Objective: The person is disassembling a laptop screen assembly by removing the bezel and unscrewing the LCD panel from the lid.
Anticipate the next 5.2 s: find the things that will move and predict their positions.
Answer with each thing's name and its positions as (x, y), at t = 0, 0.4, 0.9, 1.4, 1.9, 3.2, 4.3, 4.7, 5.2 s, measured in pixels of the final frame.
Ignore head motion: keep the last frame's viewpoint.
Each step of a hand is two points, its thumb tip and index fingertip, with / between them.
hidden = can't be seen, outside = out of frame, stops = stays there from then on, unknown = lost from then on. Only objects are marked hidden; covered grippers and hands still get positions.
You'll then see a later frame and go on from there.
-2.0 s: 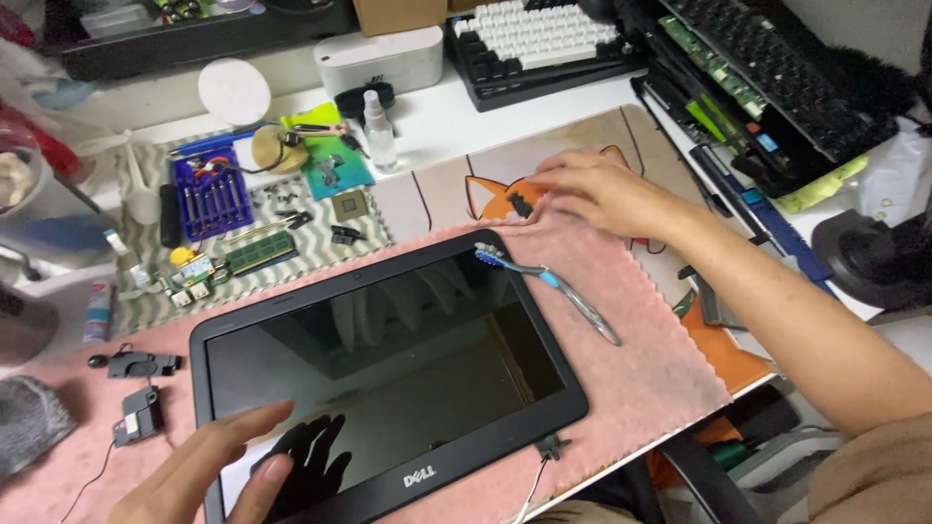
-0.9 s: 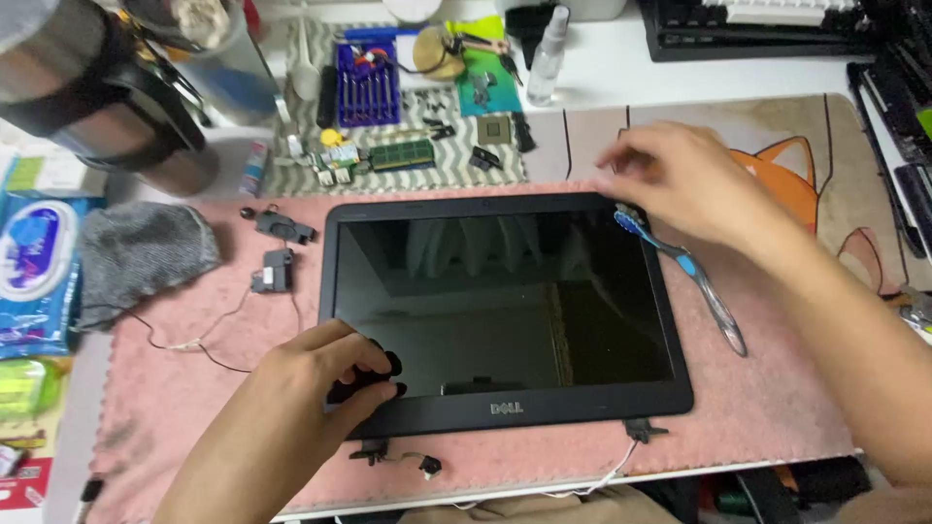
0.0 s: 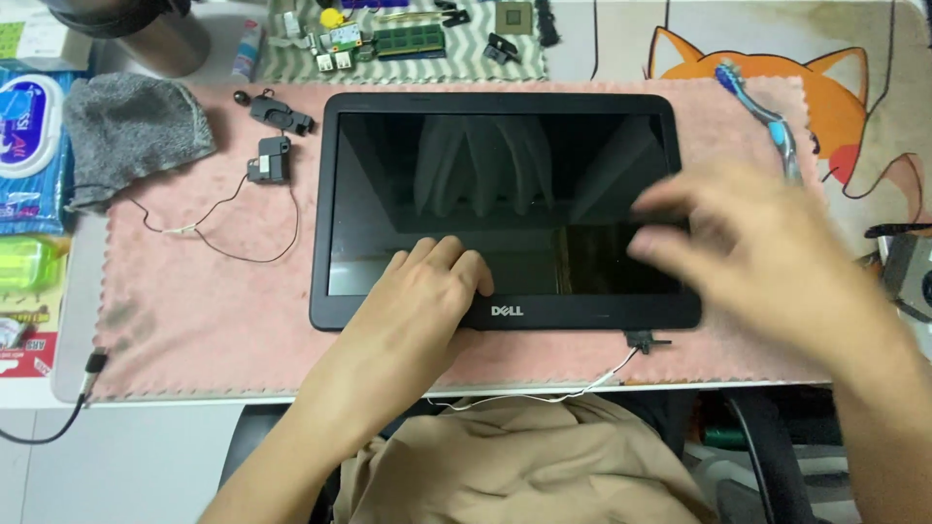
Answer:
laptop lid with LCD panel: (504, 207) (498, 206) (503, 204) (511, 204) (507, 206) (522, 211) stops
left hand: (442, 324)/(480, 298) (468, 324)/(482, 290) (453, 320)/(482, 290) (443, 313)/(488, 296) (459, 321)/(485, 300) (429, 339)/(484, 324) (459, 332)/(476, 307) stops
right hand: (642, 245)/(641, 210) (522, 356)/(514, 287) (528, 345)/(516, 287) (544, 333)/(520, 301) (537, 334)/(525, 308) (549, 345)/(528, 268) (556, 345)/(560, 301) (561, 346)/(563, 308) (691, 352)/(637, 299)

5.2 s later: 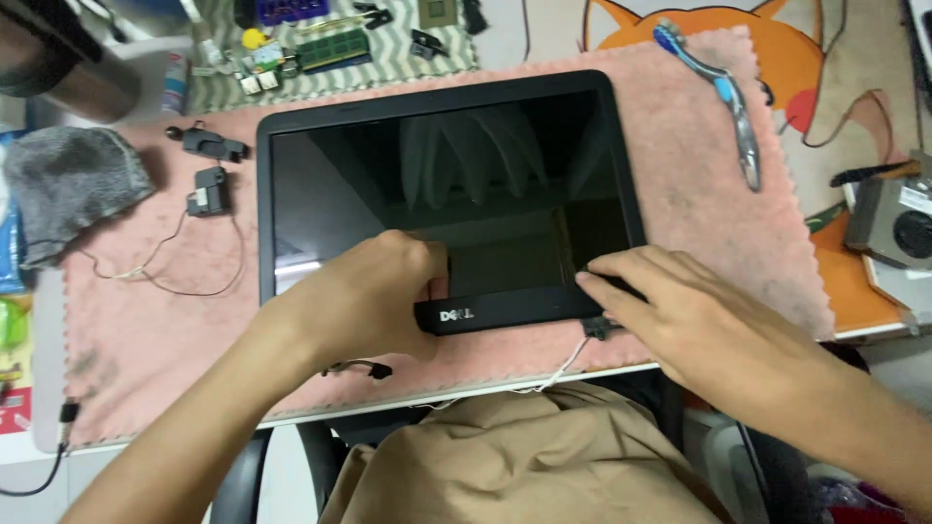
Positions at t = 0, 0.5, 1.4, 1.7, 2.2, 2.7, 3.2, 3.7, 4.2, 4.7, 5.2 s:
black Dell screen bezel: (457, 314) (456, 319) (443, 319) (444, 315) (430, 332) (437, 312) (573, 125) outside (931, 7) outside (819, 19)
left hand: (411, 341)/(420, 309) (419, 344)/(425, 311) (409, 347)/(426, 308) (413, 342)/(426, 308) (426, 361)/(418, 306) (424, 334)/(408, 283) (477, 231)/(488, 150) (316, 158)/(288, 117) (271, 221)/(269, 224) (266, 232)/(258, 221) (261, 268)/(246, 234)
right hand: (646, 325)/(582, 278) (581, 358)/(566, 273) (582, 370)/(578, 292) (583, 371)/(582, 292) (587, 365)/(590, 306) (662, 173)/(750, 8) outside outside (909, 166)/(844, 159) (787, 209)/(741, 172) (656, 294)/(647, 281)

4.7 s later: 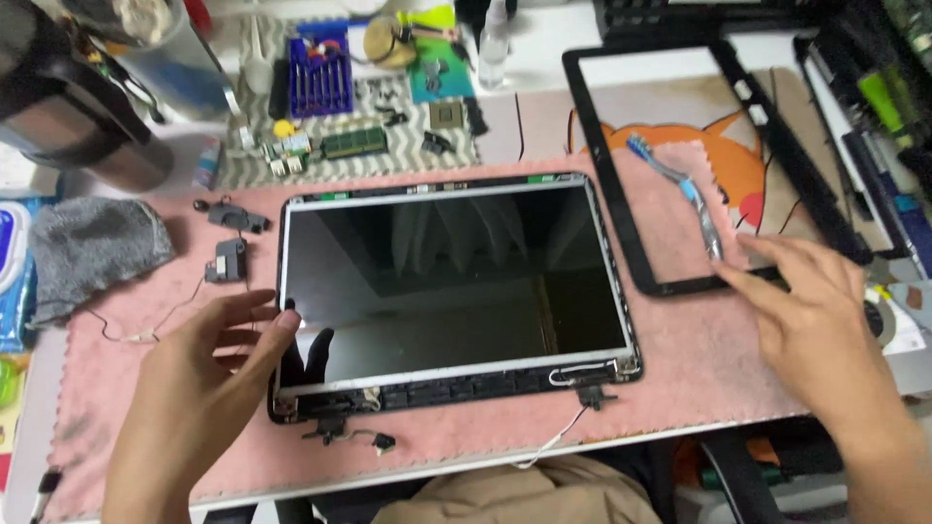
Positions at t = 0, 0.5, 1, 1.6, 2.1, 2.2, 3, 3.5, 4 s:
left hand: (293, 316)/(282, 303) (283, 349)/(268, 314) (284, 390)/(279, 336) (265, 383)/(263, 360) (209, 346)/(204, 333) (194, 345)/(186, 335) (219, 371)/(165, 427) (224, 382)/(189, 420) (180, 386)/(150, 413)
right hand: (755, 304)/(713, 271) (649, 381)/(641, 369) (596, 415)/(596, 398) (678, 325)/(671, 308) (569, 327)/(561, 301) (462, 408)/(450, 369) (539, 205)/(541, 203) (312, 85)/(316, 76) (276, 80)/(286, 53)

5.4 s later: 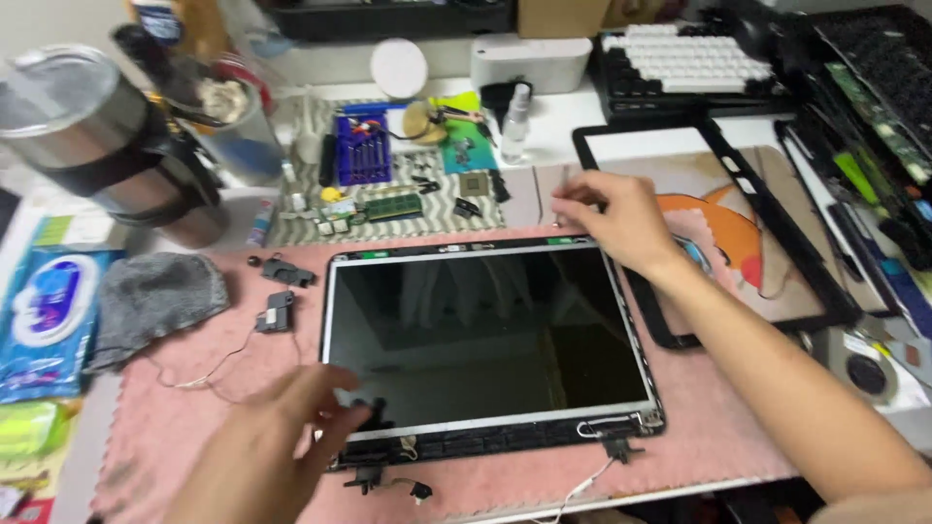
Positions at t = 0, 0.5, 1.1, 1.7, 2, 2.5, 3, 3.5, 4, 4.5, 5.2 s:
silver precision screwdriver: (562, 195) (659, 149) (624, 198) (614, 201) (612, 194) (614, 199) (615, 203) (616, 205) (657, 176) (662, 177) (690, 167)
left hand: (361, 412)/(355, 394) (500, 328)/(500, 326) (590, 269)/(592, 256) (589, 267)/(590, 252) (590, 258)/(590, 231) (602, 240)/(593, 229) (598, 239)/(593, 231) (596, 237)/(592, 230) (602, 233)/(590, 231) (591, 220)/(591, 214) (602, 219)/(590, 216)
right hand: (555, 201)/(558, 195) (661, 153)/(658, 146) (613, 189)/(618, 185) (604, 200)/(603, 196) (614, 200)/(597, 162) (615, 190)/(607, 166) (616, 192)/(609, 168) (616, 195)/(615, 166) (664, 168)/(670, 132) (676, 158)/(677, 128) (697, 156)/(716, 126)

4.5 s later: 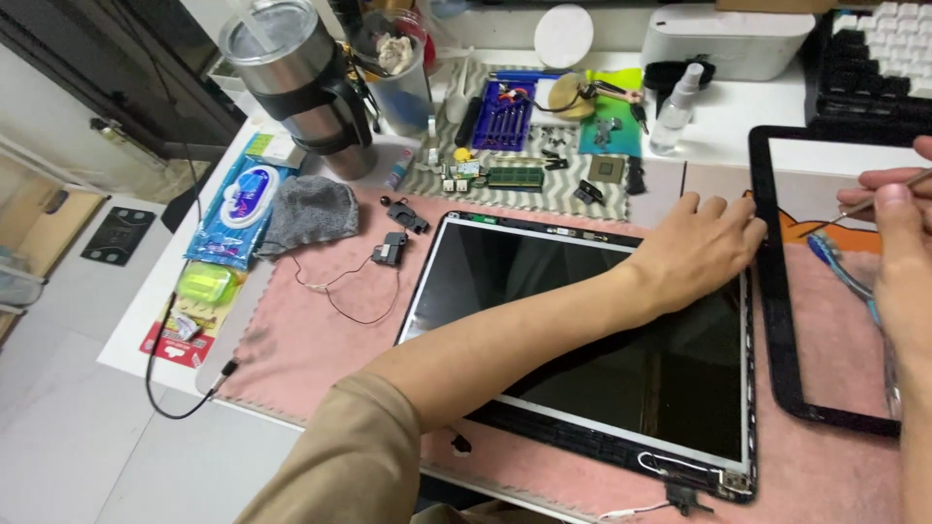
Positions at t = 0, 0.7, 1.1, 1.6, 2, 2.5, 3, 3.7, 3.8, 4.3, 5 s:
silver precision screwdriver: (862, 205) (910, 199) (894, 212) (898, 207) (901, 203) (906, 198) (879, 215) (814, 471) (800, 472) (735, 469) (709, 456)
left hand: (742, 240)/(745, 233) (758, 242)/(743, 235) (757, 251)/(738, 243) (551, 216)/(527, 217) (399, 194)/(384, 193) (393, 181)/(386, 177) (652, 202)/(642, 204) (687, 405)/(688, 390) (685, 448)/(688, 430) (717, 485)/(722, 462) (713, 477)/(716, 473)
right hand: (895, 184)/(912, 143) (928, 186)/outside outside unknown

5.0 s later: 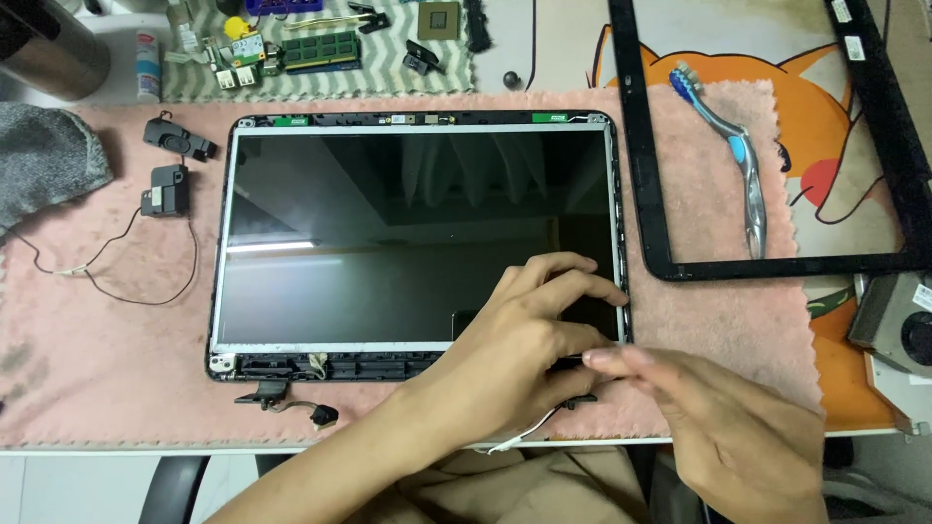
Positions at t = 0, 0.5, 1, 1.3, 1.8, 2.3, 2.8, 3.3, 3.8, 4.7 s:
silver precision screwdriver: (597, 358) (620, 356) (633, 346) (663, 341) (681, 347) (709, 354) (755, 346) (767, 359) (694, 372) (644, 361)
left hand: (604, 374)/(606, 367) (613, 381)/(616, 363) (619, 382)/(629, 355) (615, 383)/(620, 367) (617, 382)/(620, 369) (618, 338)/(603, 340) (601, 365)/(612, 363) (620, 340)/(600, 351) (621, 373)/(617, 365) (595, 297)/(596, 284)
right hand: (644, 373)/(612, 345) (640, 362)/(631, 325) (642, 361)/(645, 319) (662, 346)/(680, 296) (685, 349)/(702, 288) (705, 353)/(746, 336) (752, 338)/(798, 325) (768, 355)/(813, 338) (680, 377)/(718, 364) (691, 366)/(657, 350)

